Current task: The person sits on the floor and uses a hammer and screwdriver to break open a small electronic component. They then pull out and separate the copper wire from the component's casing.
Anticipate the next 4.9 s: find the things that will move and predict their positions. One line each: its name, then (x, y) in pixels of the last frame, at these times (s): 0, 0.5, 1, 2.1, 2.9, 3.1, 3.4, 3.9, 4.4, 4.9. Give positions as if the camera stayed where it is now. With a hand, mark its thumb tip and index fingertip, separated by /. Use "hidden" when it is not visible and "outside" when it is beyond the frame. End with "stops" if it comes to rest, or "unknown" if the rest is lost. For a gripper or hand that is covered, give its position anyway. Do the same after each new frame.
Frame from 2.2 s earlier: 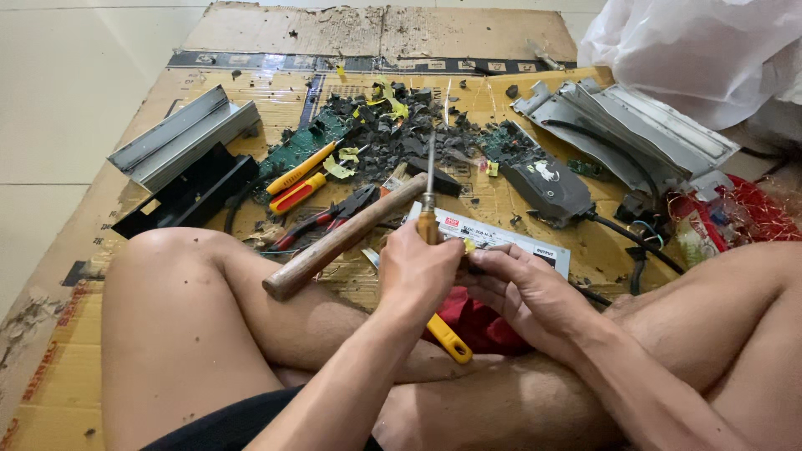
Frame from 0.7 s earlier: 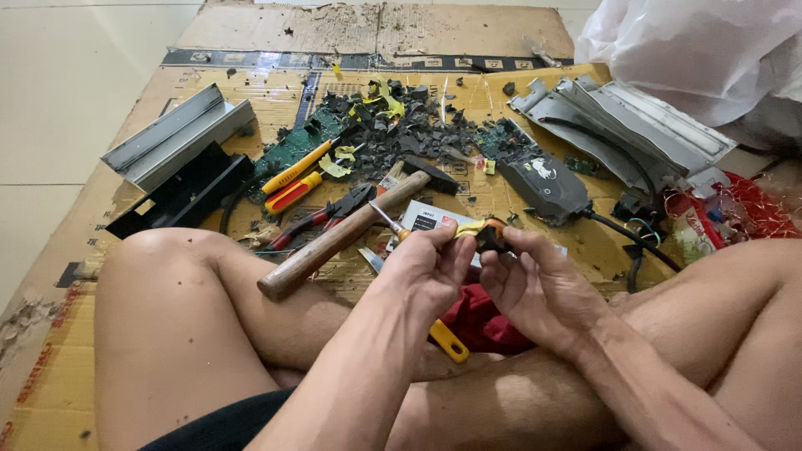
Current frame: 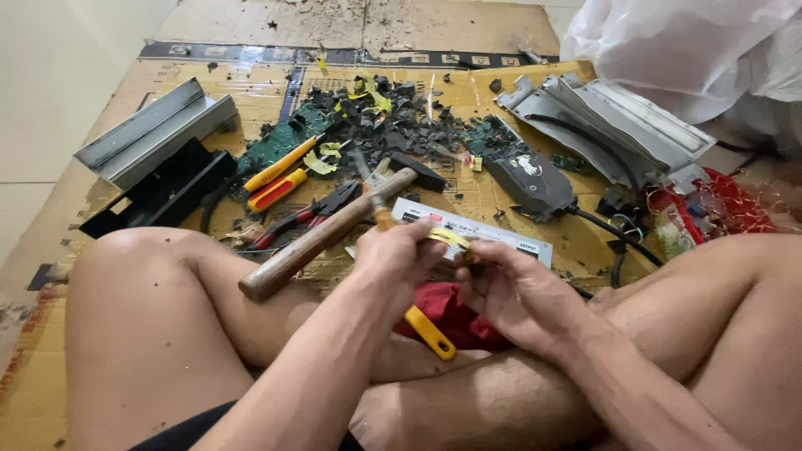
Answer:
screwdriver with amber handle: (378, 204) (395, 191) (434, 207) hidden (355, 258) stops
small black component with copper coil: (469, 254) (495, 263) (471, 247) (464, 249) (425, 278) (425, 284) (430, 293) (423, 296) (418, 305) (420, 288)
strip of yellow tape: (449, 238) (438, 252) hidden hidden hidden hidden hidden hidden hidden hidden
left hand: (430, 219)/(419, 227) (430, 230)/(417, 234) (471, 258)/(449, 264) (403, 265)/(377, 243) (439, 290)/(428, 283) (437, 294)/(412, 292) (443, 311)/(433, 283) (414, 278)/(428, 276) (436, 297)/(431, 303) (421, 280)/(422, 289)
right hand: (473, 245)/(463, 244) (502, 247)/(489, 244) (481, 240)/(468, 242) (464, 260)/(461, 236) (438, 291)/(435, 271) (444, 299)/(426, 270) (436, 291)/(429, 283) (469, 261)/(466, 260) (460, 261)/(458, 274) (436, 296)/(450, 277)

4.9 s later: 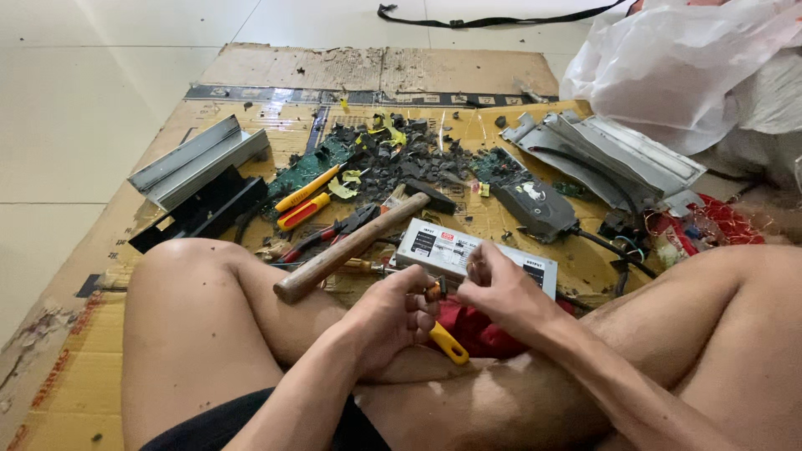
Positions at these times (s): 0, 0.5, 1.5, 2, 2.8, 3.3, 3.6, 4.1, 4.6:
small black component with copper coil: (435, 291) (433, 283) (432, 288) (440, 300) (443, 301) (430, 277) (444, 291) (428, 275) (447, 295)
thin copper wire: (454, 286) (448, 288) (471, 341) (457, 275) (467, 270) (507, 364) (510, 361) (480, 347) (480, 343)
left hand: (436, 283)/(436, 292) (427, 277)/(433, 286) (428, 282)/(430, 291) (445, 283)/(443, 295) (450, 283)/(446, 298) (426, 260)/(436, 283) (445, 273)/(448, 291) (423, 258)/(434, 283) (455, 277)/(443, 291)
right hand: (449, 296)/(462, 281) (451, 286)/(449, 301) (428, 314)/(425, 316) (470, 268)/(470, 265) (495, 244)/(492, 248) (432, 314)/(447, 319) (456, 294)/(448, 303) (451, 302)/(482, 295) (469, 295)/(448, 284)

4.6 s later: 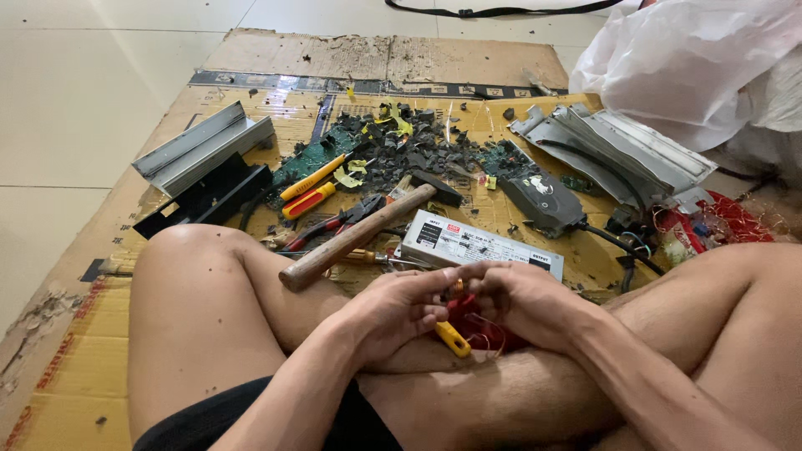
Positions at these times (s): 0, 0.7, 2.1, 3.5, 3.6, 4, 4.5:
small black component with copper coil: (455, 287) (445, 273) (434, 262) (452, 284) (460, 303) (440, 272) (431, 278)
thin copper wire: (486, 336) (484, 344) (493, 337) (499, 332) (498, 321) (514, 319) (501, 326)
left hand: (464, 269)/(450, 282) (439, 254)/(443, 279) (427, 246)/(427, 270) (457, 264)/(448, 284) (469, 290)/(455, 304) (453, 263)/(437, 277) (443, 269)/(431, 270)
right hand: (476, 287)/(454, 275) (428, 308)/(438, 324) (449, 291)/(477, 319) (468, 269)/(466, 285) (481, 247)/(471, 265) (473, 254)/(465, 271) (461, 274)/(459, 293)

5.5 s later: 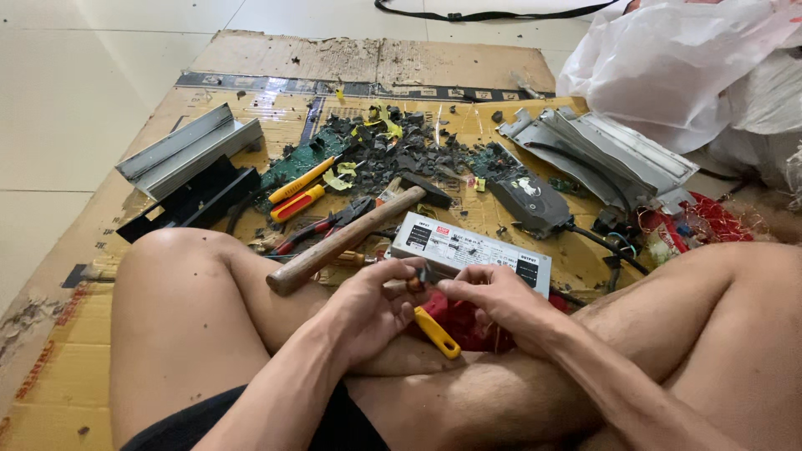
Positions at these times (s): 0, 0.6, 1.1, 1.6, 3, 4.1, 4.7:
small black component with copper coil: (417, 281) (415, 265) (432, 287) (422, 278) (430, 285) (439, 286) (420, 269)
thin copper wire: (496, 336) (491, 332) (495, 332) (489, 320) (492, 325) (478, 333) (485, 317)
left hand: (417, 272)/(425, 262) (411, 247)/(416, 264) (433, 263)/(438, 285) (416, 260)/(422, 279) (428, 265)/(428, 285) (439, 271)/(436, 290) (415, 254)/(422, 270)
right hand: (433, 286)/(447, 300) (469, 252)/(469, 274) (442, 283)/(451, 303) (474, 246)/(480, 263) (474, 237)/(467, 250) (446, 285)/(446, 298) (475, 262)/(472, 277)

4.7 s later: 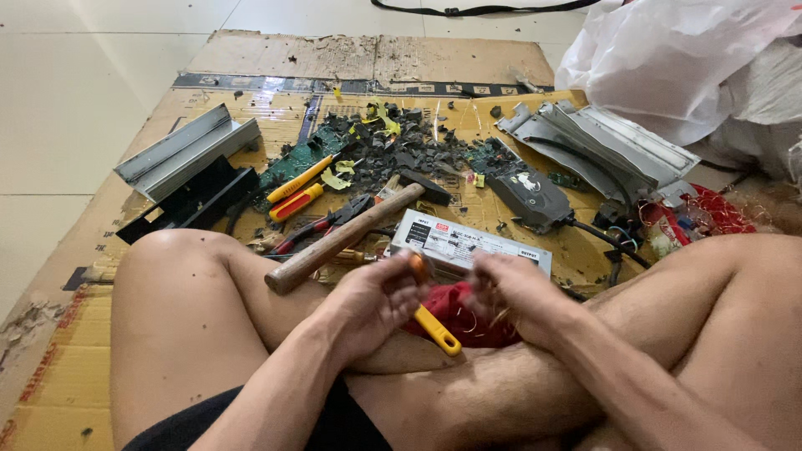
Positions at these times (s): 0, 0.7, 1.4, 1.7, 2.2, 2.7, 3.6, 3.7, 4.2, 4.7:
small black component with copper coil: (419, 267) (434, 287) (438, 291) (421, 270) (438, 302) (416, 261) (418, 264) (428, 272) (424, 277) (443, 302)
thin copper wire: (485, 313) (483, 337) (487, 312) (492, 313) (487, 292) (491, 334) (491, 326) (485, 332) (486, 313) (487, 289)
left hand: (413, 252)/(421, 267) (434, 265)/(437, 286) (440, 271)/(440, 290) (418, 250)/(425, 269) (445, 278)/(437, 292) (407, 242)/(421, 260) (413, 250)/(420, 266) (420, 252)/(427, 268) (421, 257)/(421, 273) (443, 281)/(440, 294)
right hand: (474, 258)/(471, 274) (445, 289)/(438, 298) (473, 261)/(463, 267) (468, 244)/(454, 273) (473, 237)/(466, 247) (431, 295)/(433, 317) (440, 290)/(437, 295) (440, 305)/(439, 319) (469, 249)/(462, 259) (479, 246)/(472, 259)

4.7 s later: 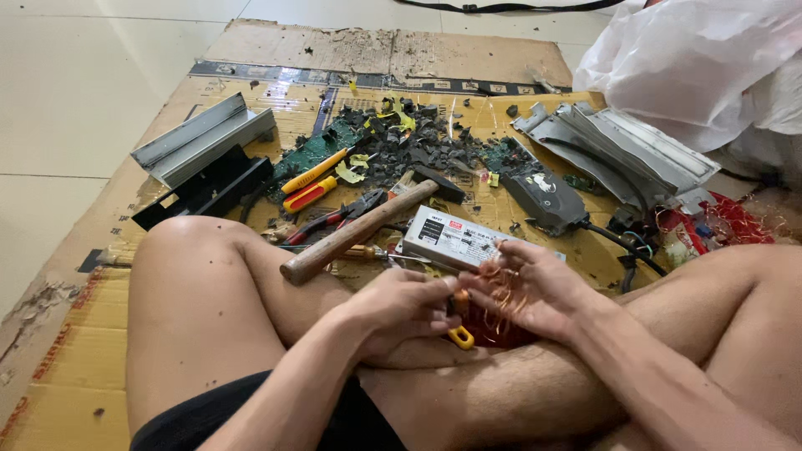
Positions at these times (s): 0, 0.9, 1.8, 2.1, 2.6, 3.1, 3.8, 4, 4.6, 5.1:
small black component with copper coil: (457, 301) (445, 280) (445, 284) (442, 294) (430, 293) (434, 290) (419, 278) (412, 275) (425, 270) (430, 294)
thin copper wire: (503, 289) (500, 330) (491, 316) (491, 311) (496, 307) (509, 290) (510, 279) (518, 282) (532, 280) (515, 295)
left hand: (459, 279)/(454, 292) (444, 259)/(450, 273) (444, 256)/(442, 269) (469, 285)/(458, 279) (468, 263)/(452, 275) (455, 260)/(449, 266) (441, 259)/(437, 264) (426, 251)/(423, 255) (427, 261)/(428, 249) (447, 260)/(442, 265)
right hand: (496, 245)/(488, 258) (450, 302)/(461, 321) (464, 273)/(464, 290) (469, 266)/(471, 284) (476, 257)/(483, 280) (500, 245)/(505, 264) (509, 235)/(500, 244) (515, 240)/(500, 242) (539, 235)/(520, 240) (479, 253)/(495, 258)

